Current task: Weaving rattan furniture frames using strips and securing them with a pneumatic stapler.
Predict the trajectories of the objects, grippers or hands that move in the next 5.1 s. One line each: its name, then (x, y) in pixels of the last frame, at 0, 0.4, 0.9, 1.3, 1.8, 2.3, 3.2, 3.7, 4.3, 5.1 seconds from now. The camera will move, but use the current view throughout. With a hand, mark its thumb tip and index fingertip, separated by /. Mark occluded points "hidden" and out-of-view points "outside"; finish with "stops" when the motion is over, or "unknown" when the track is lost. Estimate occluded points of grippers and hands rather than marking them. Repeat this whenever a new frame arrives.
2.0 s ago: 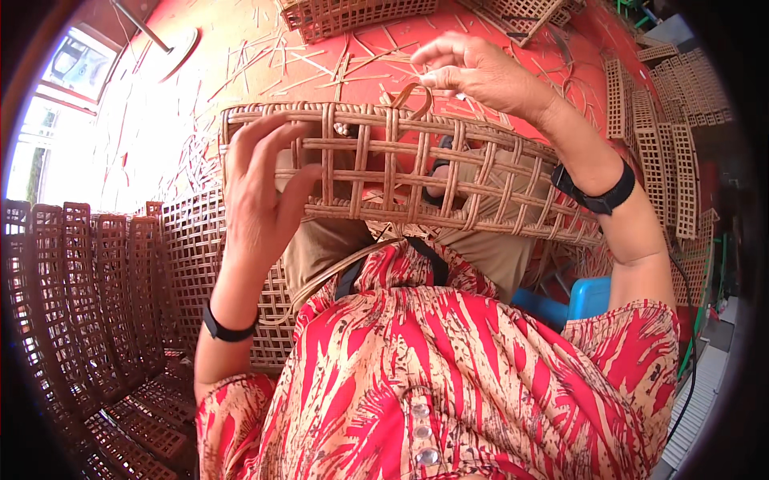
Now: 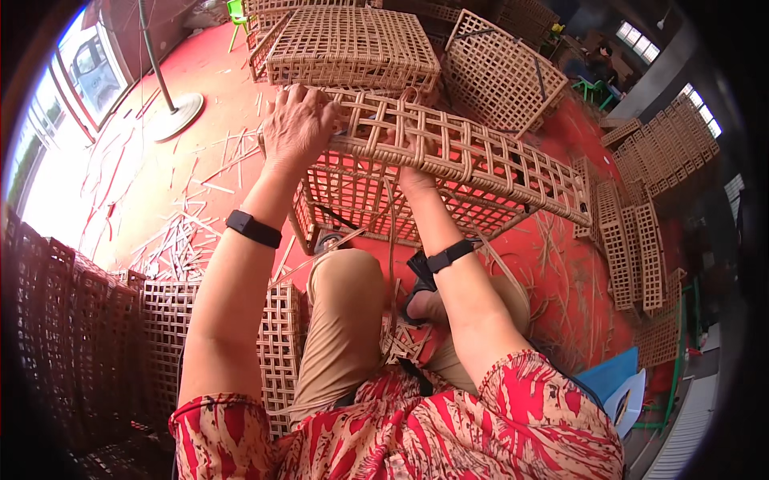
woven rattan furniture frame: (421, 156) (424, 150) (403, 163) (401, 164) (418, 185) (434, 194) (440, 210) (450, 207) (446, 184) (434, 171)
long rattan strip: (392, 228) (372, 216) (342, 209) (356, 217) (349, 262) (372, 294) (385, 246) (276, 278) (311, 255) (358, 200)
left hand: (333, 111)/(320, 106) (336, 96)/(329, 90) (349, 98)/(345, 92) (330, 108)/(323, 101) (332, 105)/(326, 99) (330, 116)/(319, 102) (368, 250)/(371, 258) (228, 439)/(232, 449) (230, 420)/(223, 425) (343, 219)/(343, 227)
right hand: (404, 127)/(397, 126) (387, 144)/(376, 152) (359, 310)/(365, 303) (382, 121)/(384, 120) (320, 413)/(324, 410) (314, 395)/(321, 376) (484, 165)/(486, 152) (487, 158)/(496, 138) (492, 147)/(501, 135) (476, 140)/(484, 126)

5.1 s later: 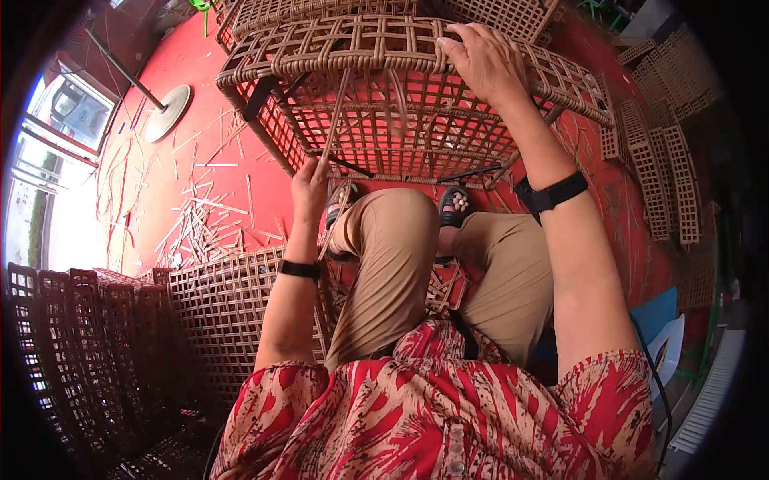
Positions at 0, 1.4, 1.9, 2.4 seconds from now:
woven rattan furniture frame: (402, 90) (428, 165) (421, 165) (417, 177)
long rattan strip: (329, 142) (339, 247) stops
long rattan strip: (399, 98) hidden hidden (510, 183)
left hand: (321, 164)/(325, 173) (381, 138)/(350, 110) (380, 130)/(364, 108) (379, 138)/(368, 124)
right hand: (443, 43)/(454, 27) (481, 168)/(467, 174) (491, 158)/(487, 158) (520, 183)/(518, 176)

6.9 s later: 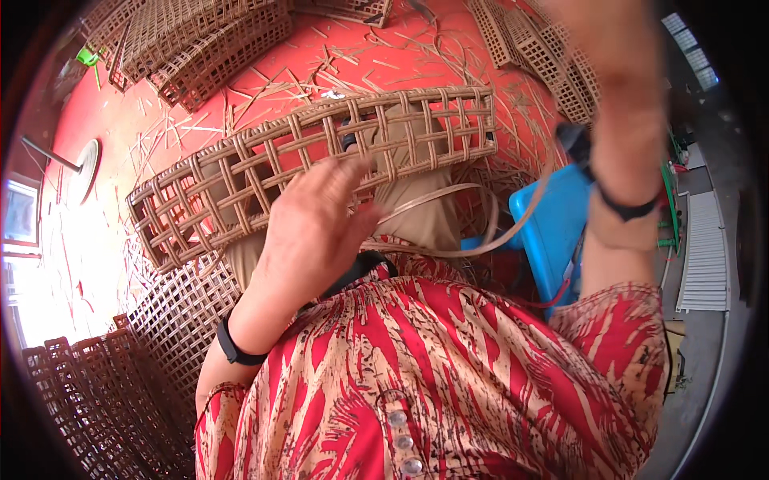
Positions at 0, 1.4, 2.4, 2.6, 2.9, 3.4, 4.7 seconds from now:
woven rattan furniture frame: (315, 162) (372, 90) (383, 85) (387, 83) (396, 62) (402, 65) (413, 77)
long rattan strip: hidden (430, 145) (373, 163) (377, 160) (384, 158) (399, 112) (410, 119)
left hand: (378, 215)/(372, 170) (401, 97)/(402, 88) (362, 60)/(362, 54) (386, 60)/(386, 54) (396, 62)/(391, 63) (389, 58)/(393, 58) (397, 57)/(407, 57)

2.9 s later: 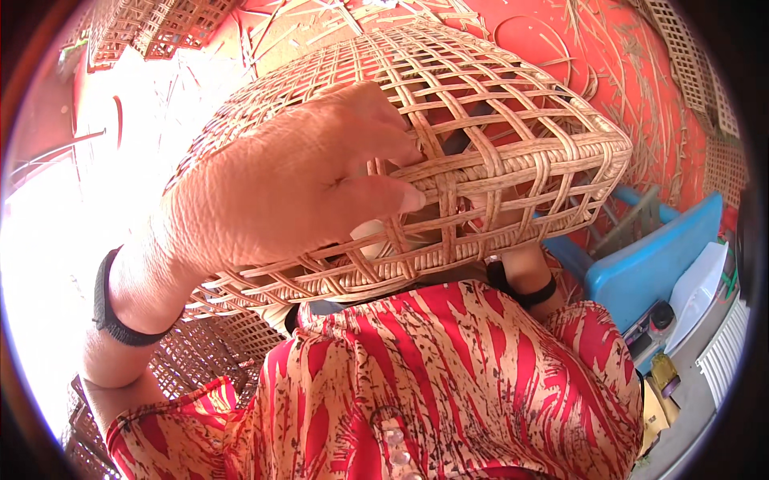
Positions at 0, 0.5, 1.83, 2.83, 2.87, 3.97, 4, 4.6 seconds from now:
woven rattan furniture frame: (408, 162) (428, 165) (452, 190) (444, 218) (443, 217) (453, 241) (433, 217) (444, 250)
long rattan strip: (390, 286) (401, 293) (419, 307) (408, 323) (407, 323) (397, 312) stops
left hand: (399, 195)/(398, 157) (377, 184)/(391, 172) (401, 183)/(436, 166) (447, 232)/(455, 225) (437, 231)/(443, 225) (452, 242)/(451, 212) (450, 246)/(448, 213) (452, 239)/(465, 214)
right hand: (458, 211)/(444, 189) (459, 214)/(440, 191) (466, 188)/(451, 156) (469, 187)/(466, 146) (468, 188)/(465, 146) (521, 190)/(501, 139) (529, 187)/(504, 139) (471, 204)/(491, 152)

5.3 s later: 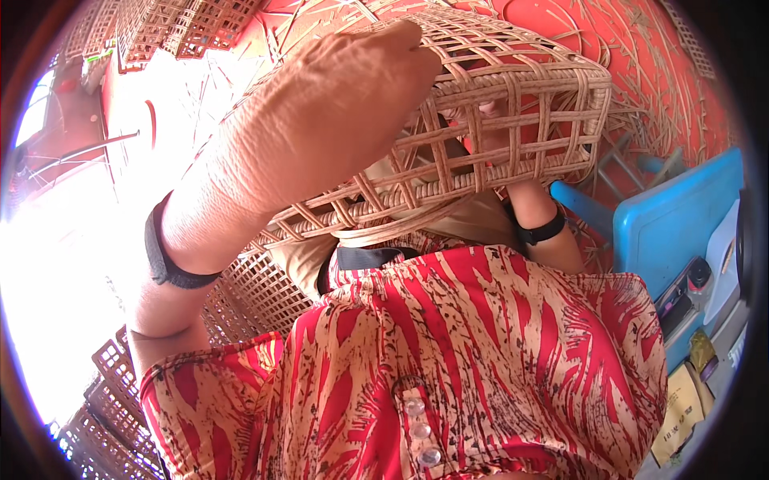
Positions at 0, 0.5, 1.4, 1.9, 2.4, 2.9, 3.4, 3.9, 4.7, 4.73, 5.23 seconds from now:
woven rattan furniture frame: (406, 122) (397, 150) (150, 58) (128, 79) (128, 88) (134, 84) (151, 88) (140, 100) (157, 58) (161, 56) (135, 84)
long rattan strip: (390, 230) (392, 243) (286, 132) (270, 112) (281, 91) (284, 84) (293, 70) (273, 79) (438, 13) (447, 17) (331, 21)
left hand: (397, 98)/(397, 87) (397, 130)/(391, 118) (100, 71)/(96, 38) (79, 76)/(90, 41) (78, 86)/(88, 51) (88, 72)/(93, 42) (102, 59)/(105, 35) (96, 73)/(98, 46) (127, 35)/(120, 1) (130, 32)/outside (117, 63)/(99, 20)
right hand: (457, 118)/(459, 75) (450, 127)/(452, 93) outside unknown

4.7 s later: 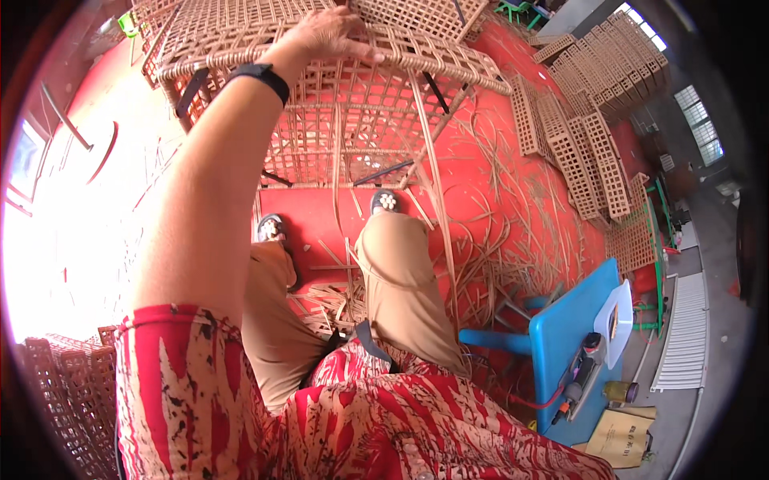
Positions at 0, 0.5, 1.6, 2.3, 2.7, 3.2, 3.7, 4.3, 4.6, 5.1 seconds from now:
woven rattan furniture frame: (339, 96) (341, 92) (343, 91) (347, 94) (348, 98) (356, 99) (373, 117) (376, 81) (359, 76) (338, 106)
long rattan strip: (437, 186) (421, 162) (404, 178) (404, 160) (397, 171) (394, 162) (386, 153) (385, 151) (375, 155) (348, 167)
left hand: (375, 63)/(360, 27) (384, 73)/(369, 25) (378, 70)/(362, 25) (381, 72)/(368, 27) (380, 78)/(369, 32) (389, 71)/(372, 31) (396, 75)/(375, 37) (389, 63)/(376, 27) (392, 68)/(374, 23) (368, 77)/(374, 37)
right hand: (472, 396)/(471, 394) (446, 149)/(457, 133) (436, 255)/(438, 243) (415, 183)/(408, 190) (399, 201)/(392, 208) (396, 193)/(387, 198) (389, 176)/(382, 183) (389, 175)/(382, 183) (376, 184)/(373, 191) (330, 190)/(329, 195)

